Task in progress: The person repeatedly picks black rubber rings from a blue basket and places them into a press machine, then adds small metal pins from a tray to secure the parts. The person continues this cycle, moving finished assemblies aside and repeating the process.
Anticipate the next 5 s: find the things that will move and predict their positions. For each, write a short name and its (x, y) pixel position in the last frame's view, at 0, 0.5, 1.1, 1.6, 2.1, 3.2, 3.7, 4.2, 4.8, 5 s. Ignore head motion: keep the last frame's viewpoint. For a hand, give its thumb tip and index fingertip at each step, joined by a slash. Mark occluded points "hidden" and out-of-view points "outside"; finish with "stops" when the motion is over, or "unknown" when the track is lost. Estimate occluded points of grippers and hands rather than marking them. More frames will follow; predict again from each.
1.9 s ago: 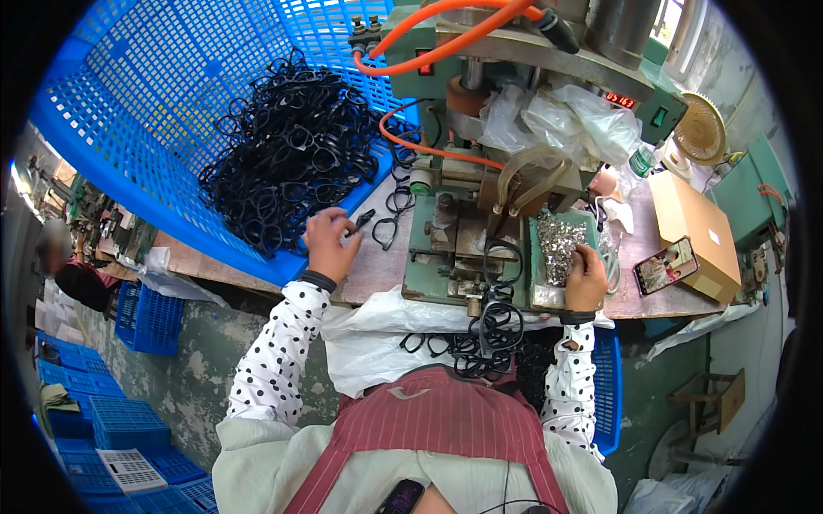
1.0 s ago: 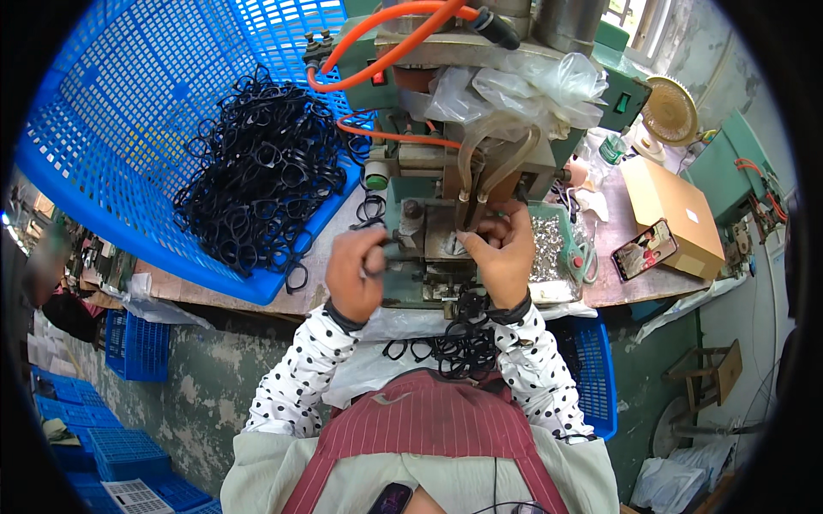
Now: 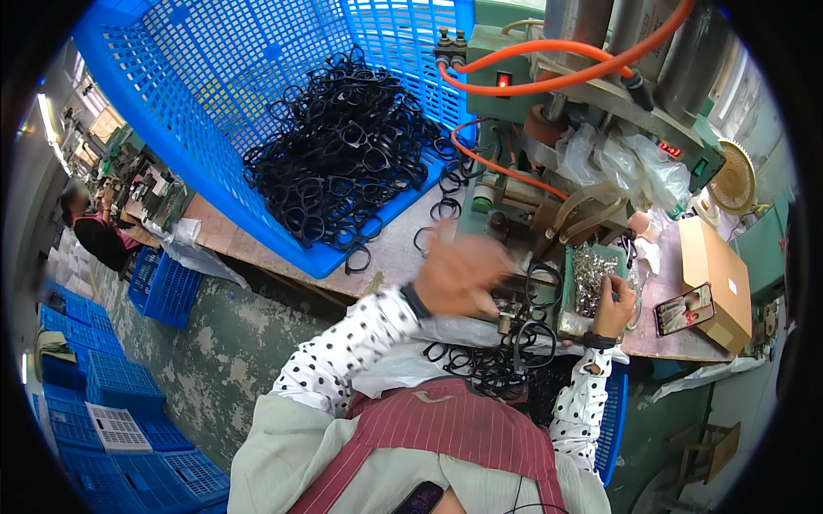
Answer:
black eyeglass frame: hidden hidden (393, 201) (477, 253) (535, 315) stops
pile of black eyeglass frames: (337, 152) (337, 152) (337, 152) (337, 152) (337, 152) (333, 148) (344, 152) (344, 146) (358, 148) (357, 152)
left hand: (485, 273)/(485, 242) (384, 186)/(369, 186) (397, 217)/(396, 210) (486, 289)/(497, 273) (526, 331)/(553, 315) (319, 202)/(293, 189) (440, 200)/(434, 170) (312, 175)/(291, 177) (407, 203)/(417, 188) (437, 236)/(450, 233)
right hand: (604, 279)/(607, 278) (600, 278)/(604, 272) (552, 275)/(556, 259) (537, 255)/(566, 232) (588, 289)/(597, 282) (595, 292)/(598, 290) (599, 287)/(602, 286) (600, 296)/(603, 294) (598, 286)/(602, 286) (597, 282)/(600, 283)

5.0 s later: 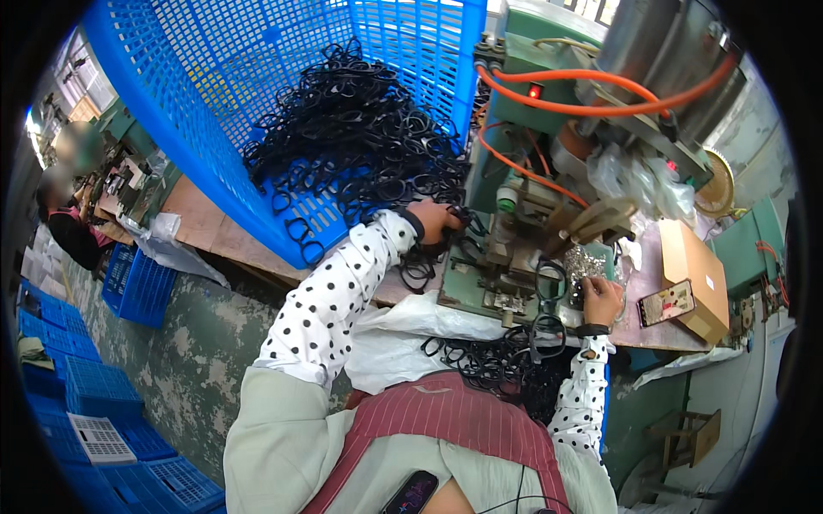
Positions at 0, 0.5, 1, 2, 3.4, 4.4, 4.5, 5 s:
black eyeglass frame: hidden hidden hidden (473, 231) (550, 312) stops
left hand: (437, 232)/(449, 229) (379, 236)/(363, 242) (377, 252)/(368, 247) (467, 227)/(471, 208) (488, 342)/(489, 323) (446, 229)/(445, 220) (435, 232)/(438, 221) (388, 231)/(395, 219)
right hand: (588, 280)/(590, 281) (588, 276)/(592, 278) (586, 280)/(590, 277) (548, 262)/(568, 242) (574, 277)/(584, 271) (588, 278)/(592, 279) (584, 274)/(589, 273) (582, 274)/(586, 270)

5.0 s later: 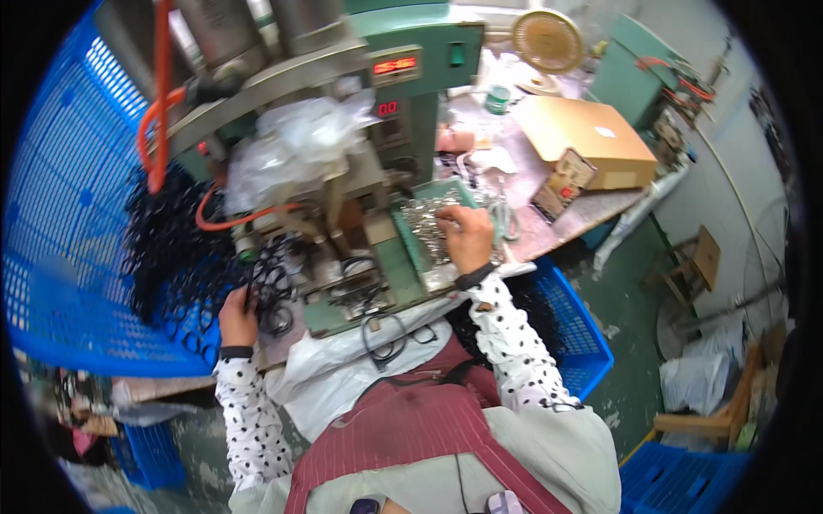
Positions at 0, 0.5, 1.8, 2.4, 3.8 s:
black eyeglass frame: (255, 296) (263, 274) (397, 300) (399, 302) hidden
left hand: (252, 300)/(250, 287) (254, 278)/(255, 258) (381, 318)/(394, 296) (298, 318)/(300, 308) (253, 246)/(260, 238)
right hand: (439, 223)/(440, 218) (359, 249)/(366, 229) (466, 233)/(475, 223) (462, 221)/(463, 216) (354, 251)/(375, 227)

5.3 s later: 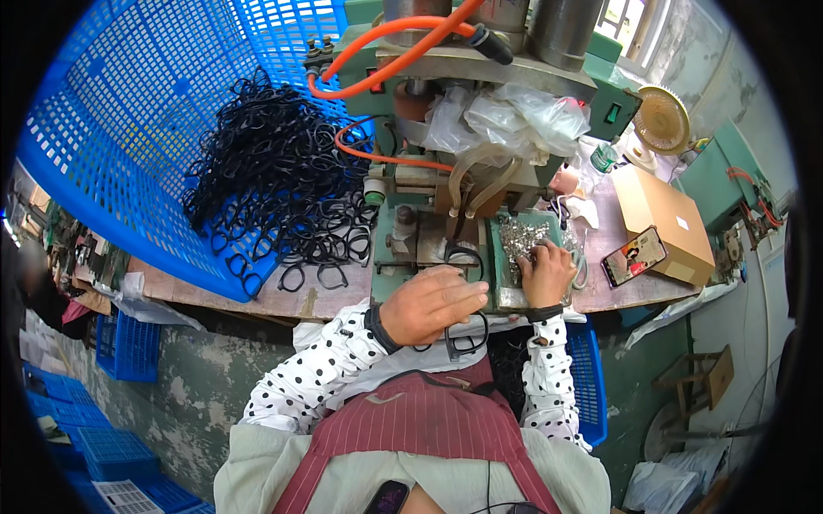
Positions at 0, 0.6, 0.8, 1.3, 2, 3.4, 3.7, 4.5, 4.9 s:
black eyeglass frame: hidden hidden hidden (341, 223) (445, 281) (469, 304) (469, 304) (469, 304) hidden
black eyeglass frame: hidden hidden hidden hidden hidden (316, 235) (373, 246) (452, 283) (457, 302)
left hand: (461, 317)/(482, 299) (360, 223)/(363, 205) (360, 231)/(363, 214) (346, 227)/(344, 222) (439, 307)/(458, 294) (311, 236)/(310, 228) (362, 256)/(364, 243) (455, 321)/(477, 311) (457, 311)/(484, 298)
right hand: (526, 258)/(536, 250) (535, 248)/(538, 247) (538, 250)/(540, 248) (507, 245)/(509, 238) (462, 238)/(488, 212) (543, 248)/(543, 243) (523, 246)/(525, 240) (475, 234)/(502, 207) (523, 253)/(533, 246)

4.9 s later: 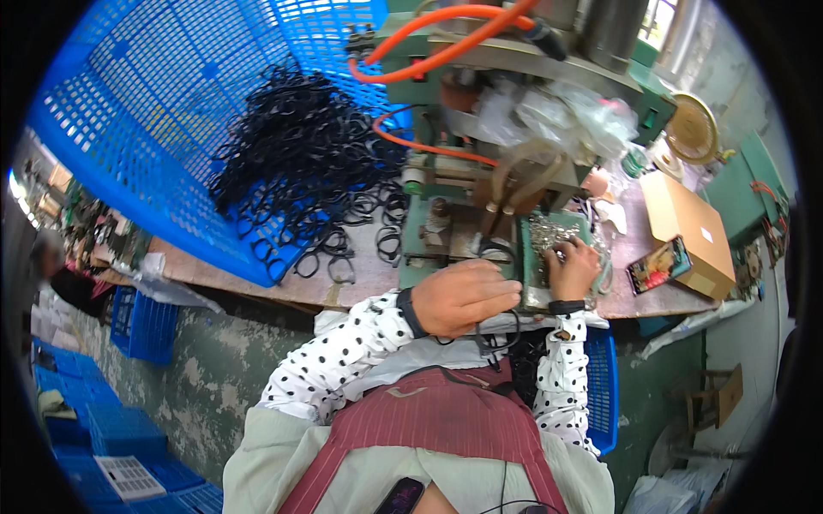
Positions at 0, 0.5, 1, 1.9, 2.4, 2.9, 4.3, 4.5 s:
black eyeglass frame: hidden hidden (338, 216) (372, 215) (497, 297) (498, 298) (498, 298) hidden
black eyeglass frame: hidden hidden hidden hidden hidden hidden (473, 276) (492, 297)
left hand: (486, 307)/(515, 297) (392, 241)/(396, 229) (344, 228)/(339, 215) (379, 220)/(374, 217) (490, 313)/(513, 297) (456, 309)/(471, 294) (490, 319)/(510, 305) (484, 317)/(515, 308)
right hand: (552, 254)/(562, 248) (571, 247)/(575, 243) (567, 246)/(569, 241) (490, 234)/(516, 214) (561, 253)/(575, 243) (564, 249)/(568, 246) (491, 238)/(517, 210) (511, 231)/(536, 205)

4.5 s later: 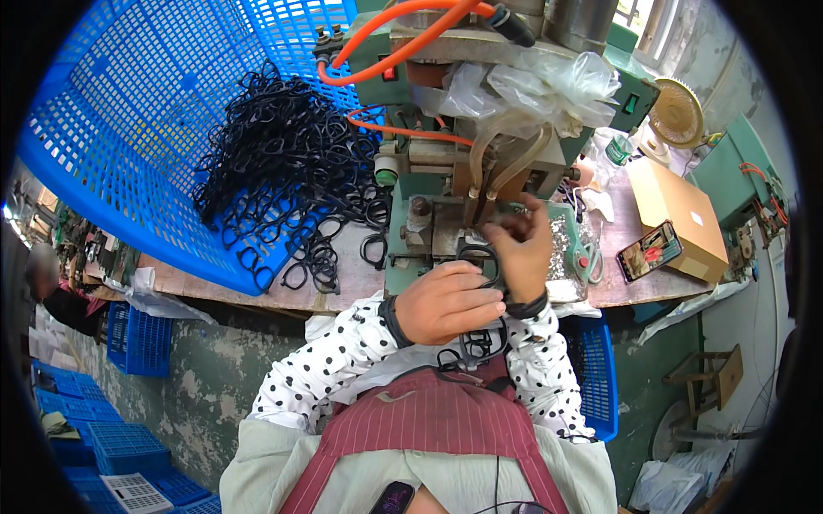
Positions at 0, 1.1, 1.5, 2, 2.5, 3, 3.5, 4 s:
black eyeglass frame: hidden hidden (313, 237) (480, 273) (484, 296) stops
left hand: (472, 315)/(502, 304) (313, 251)/(304, 258) (317, 227)/(309, 231) (479, 297)/(497, 274) (478, 316)/(506, 303) (474, 310)/(507, 298) (320, 260)/(327, 249) (295, 214)/(291, 213)
right hand: (494, 225)/(519, 198) (553, 234)/(554, 229) (539, 234)/(540, 227) (485, 247)/(492, 228) (495, 227)/(519, 198) (541, 239)/(547, 236) (550, 231)/(554, 231) (551, 231)/(552, 226)

